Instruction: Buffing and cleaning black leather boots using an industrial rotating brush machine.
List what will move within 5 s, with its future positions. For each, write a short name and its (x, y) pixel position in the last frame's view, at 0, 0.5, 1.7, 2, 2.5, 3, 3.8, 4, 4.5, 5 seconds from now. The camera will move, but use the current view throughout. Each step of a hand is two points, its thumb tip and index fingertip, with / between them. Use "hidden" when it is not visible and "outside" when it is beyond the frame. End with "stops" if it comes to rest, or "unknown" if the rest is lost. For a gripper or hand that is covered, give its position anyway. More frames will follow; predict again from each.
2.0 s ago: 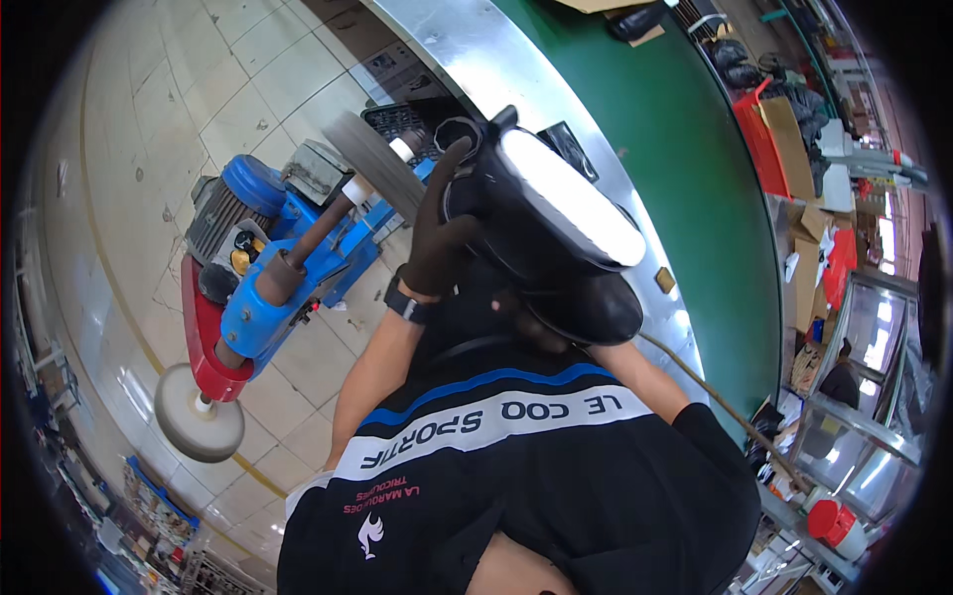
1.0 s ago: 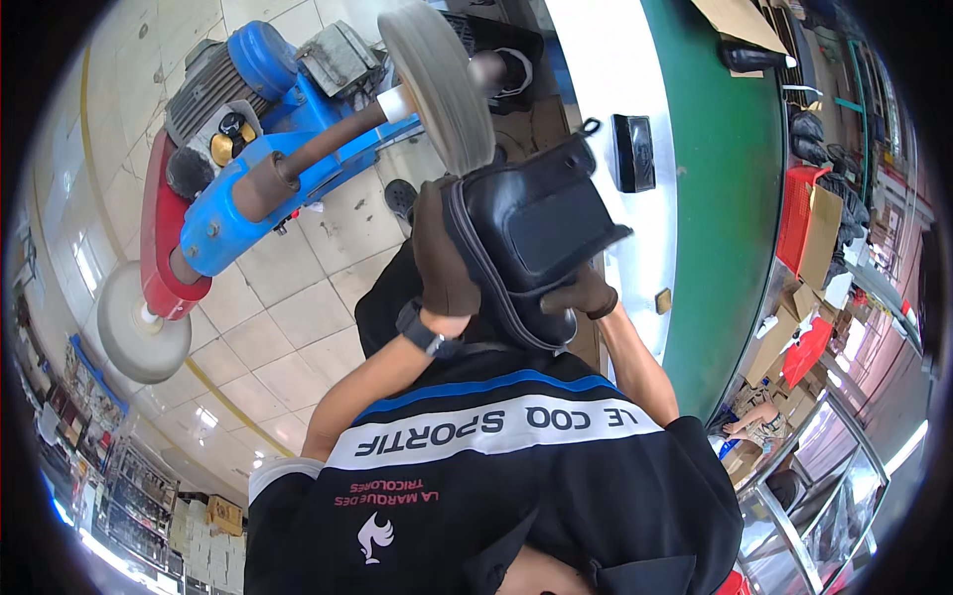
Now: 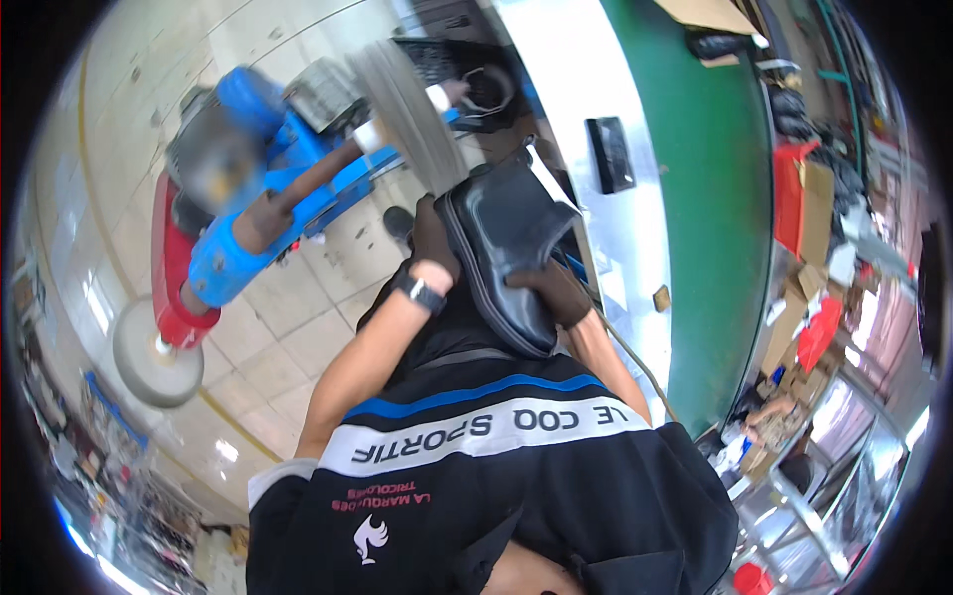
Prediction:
black leather boot with white insert: (506, 250) (651, 199) (683, 11) (694, 29) (721, 35) stops
black leather boot with white tie: hidden hidden outside outside outside outside (652, 147) (635, 157) (634, 172) (595, 149)
brown cardboard divider sheet: (707, 13) (707, 13) (765, 28) (783, 26) (755, 78) stops
left hand: (432, 192)/(466, 187) (642, 173)/(628, 98) (692, 20)/(687, 6) (649, 31)/(652, 23) (576, 65)/(574, 51) (677, 6)/outside (547, 91)/(572, 105) (548, 120)/(568, 120) (556, 159)/(565, 129) (545, 159)/(542, 124)
right hand: (511, 281)/(504, 255) (573, 258)/(604, 196) (723, 37)/(742, 38) (743, 27)/(762, 37) outside outside (814, 237)/(713, 143) (810, 256)/(713, 160) (779, 276)/(706, 182) (655, 240)/(635, 211)

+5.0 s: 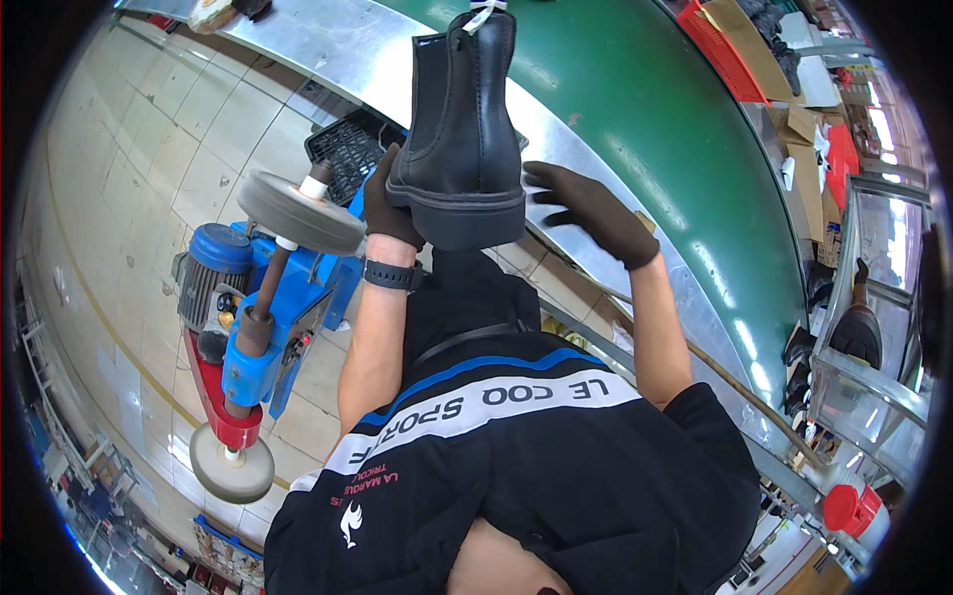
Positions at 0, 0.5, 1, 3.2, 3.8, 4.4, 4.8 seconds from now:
black leather boot with white tie: (462, 137) (473, 136) (472, 135) (526, 214) (492, 215) (491, 197) (493, 264)
left hand: (423, 174)/(409, 147) (393, 161)/(422, 154) (378, 162)/(408, 151) (415, 182)/(436, 174) (371, 202)/(408, 193) (367, 194)/(409, 181) (367, 249)/(402, 225)
right hand: (560, 181)/(546, 164) (622, 239)/(646, 222) (524, 163)/(555, 129) unknown

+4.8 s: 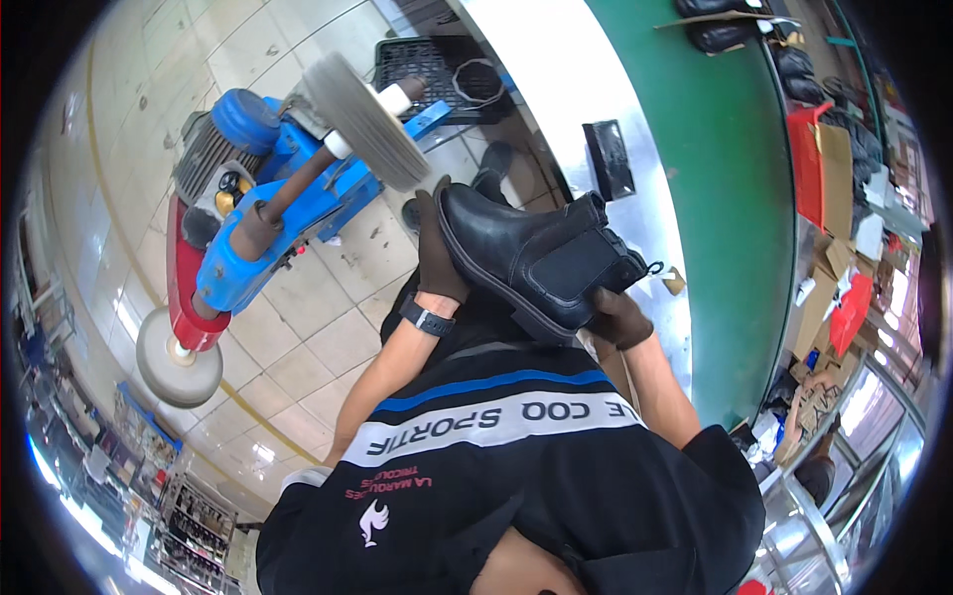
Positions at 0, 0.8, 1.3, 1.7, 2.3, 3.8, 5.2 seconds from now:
black leather boot with white tie: (543, 260) (467, 210) (421, 256) (430, 268) (474, 214) (452, 196) (414, 187)
left hand: (419, 189)/(462, 178) (373, 159)/(404, 145) (388, 248)/(424, 233) (409, 197)/(451, 182) (390, 176)/(412, 164) (395, 212)/(374, 210) (426, 195)/(380, 159)
right hand: (592, 300)/(566, 255) (473, 255)/(464, 239) (450, 277)/(434, 211) (464, 304)/(434, 242) (482, 256)/(471, 232) (481, 173)/(463, 198) (456, 189)/(406, 199)

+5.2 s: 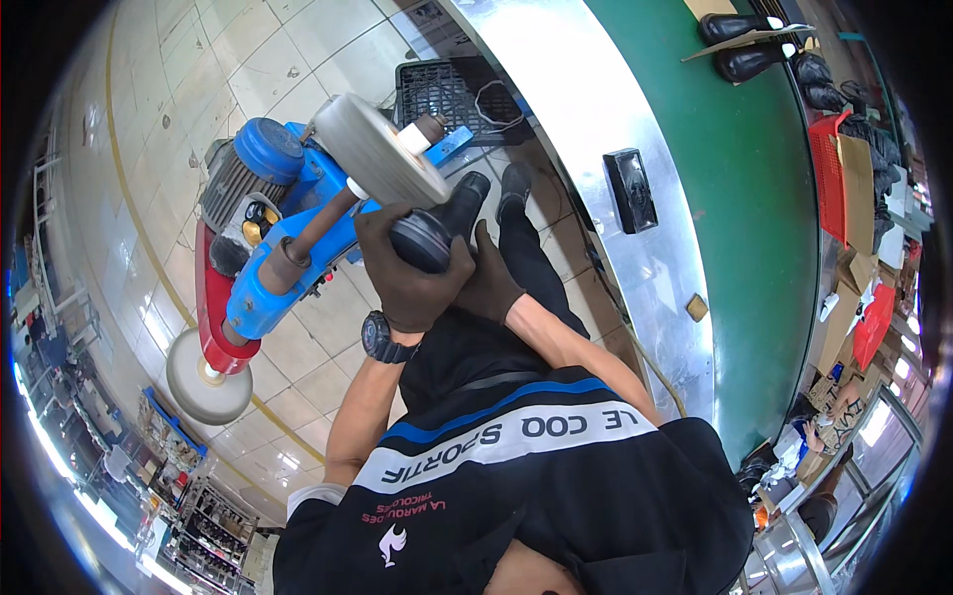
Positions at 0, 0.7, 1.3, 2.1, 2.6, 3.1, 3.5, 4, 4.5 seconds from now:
black leather boot with white tie: (439, 226) (478, 279) (447, 276) (522, 294) (495, 257) (472, 247) (477, 277) (479, 279) (486, 282)
left hand: (449, 239)/(402, 208) (411, 307)/(387, 266) (424, 254)/(425, 245) (461, 283)/(494, 273) (491, 305)/(501, 287) (410, 203)/(440, 197) (414, 235)/(435, 226) (416, 248)/(436, 234) (461, 253)/(465, 243)
right hand: (481, 223)/(433, 232) (534, 242)/(501, 224) (474, 258)/(469, 246) (540, 221)/(524, 213) (497, 279)/(482, 280) (459, 251)/(449, 260) (463, 276)/(458, 286) (474, 282)/(468, 287) (499, 270)/(462, 292)

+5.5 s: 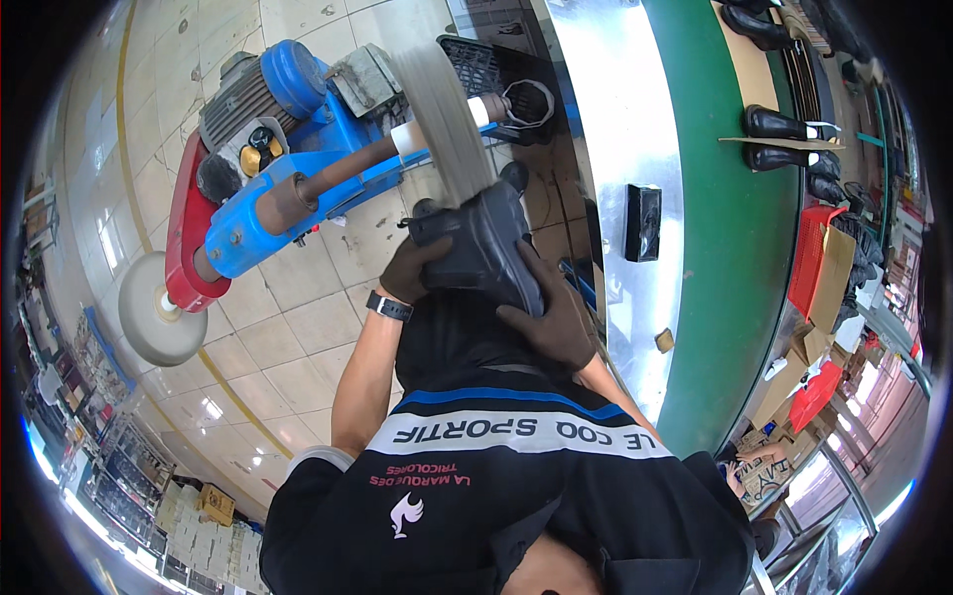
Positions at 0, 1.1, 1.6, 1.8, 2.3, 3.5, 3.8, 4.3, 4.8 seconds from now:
black leather boot with white tie: (479, 250) (468, 242) (474, 250) (478, 251) (506, 231) (461, 251) (458, 229) (495, 215) (486, 220)
left hand: (449, 241)/(461, 221) (445, 248)/(449, 223) (440, 241)/(449, 225) (450, 252)/(462, 233) (485, 254)/(496, 226) (405, 233)/(414, 214) (381, 185)/(426, 198) (403, 165)/(460, 178) (429, 208)/(449, 181)
right hand: (507, 313)/(528, 242) (500, 304)/(515, 243) (504, 271)/(509, 232) (520, 265)/(521, 231) (544, 276)/(552, 229) (499, 210)/(469, 209) (501, 197)/(473, 206) (528, 179)/(497, 185) (511, 176)/(486, 190)

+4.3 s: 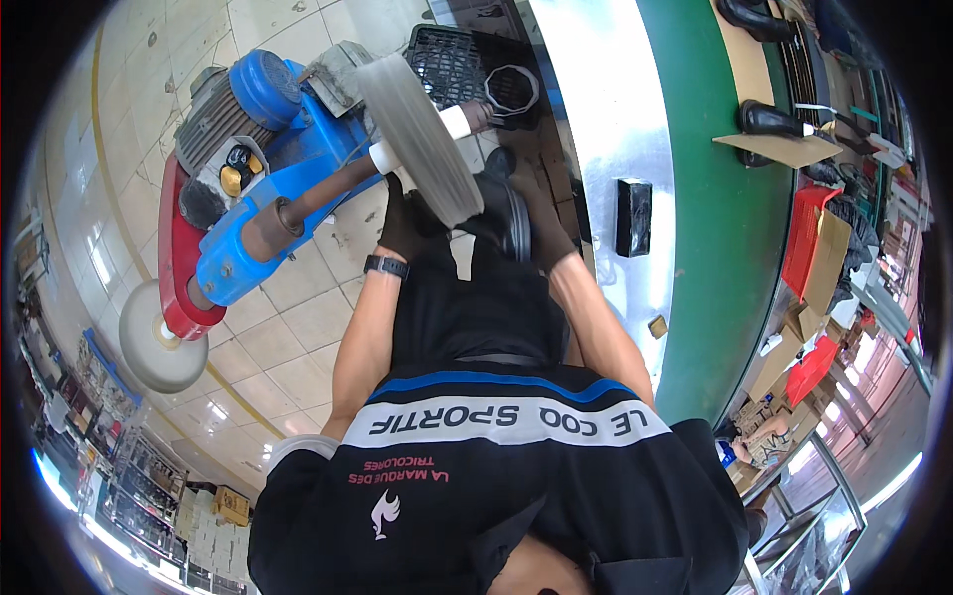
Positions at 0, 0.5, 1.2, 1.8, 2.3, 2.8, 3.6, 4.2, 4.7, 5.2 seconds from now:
black leather boot with white tie: (484, 216) (476, 223) (458, 216) (453, 180) (465, 219) (518, 294) (515, 359) (446, 239) (454, 246) (469, 262)
left hand: (388, 170)/(447, 178) (417, 216)/(436, 183) (403, 216)/(408, 201) (400, 204)/(399, 184) (413, 227)/(415, 211) (445, 323)/(462, 284) (445, 389)/(466, 343) (439, 265)/(448, 241) (425, 246)/(434, 229) (445, 263)/(456, 246)
right hand: (516, 180)/(485, 186) (498, 176)/(474, 191) (463, 167)/(447, 189) (452, 143)/(439, 160) (467, 176)/(447, 192) (579, 308)/(551, 261) (557, 358)/(592, 301) (479, 256)/(478, 213) (487, 277)/(484, 249) (501, 306)/(514, 263)

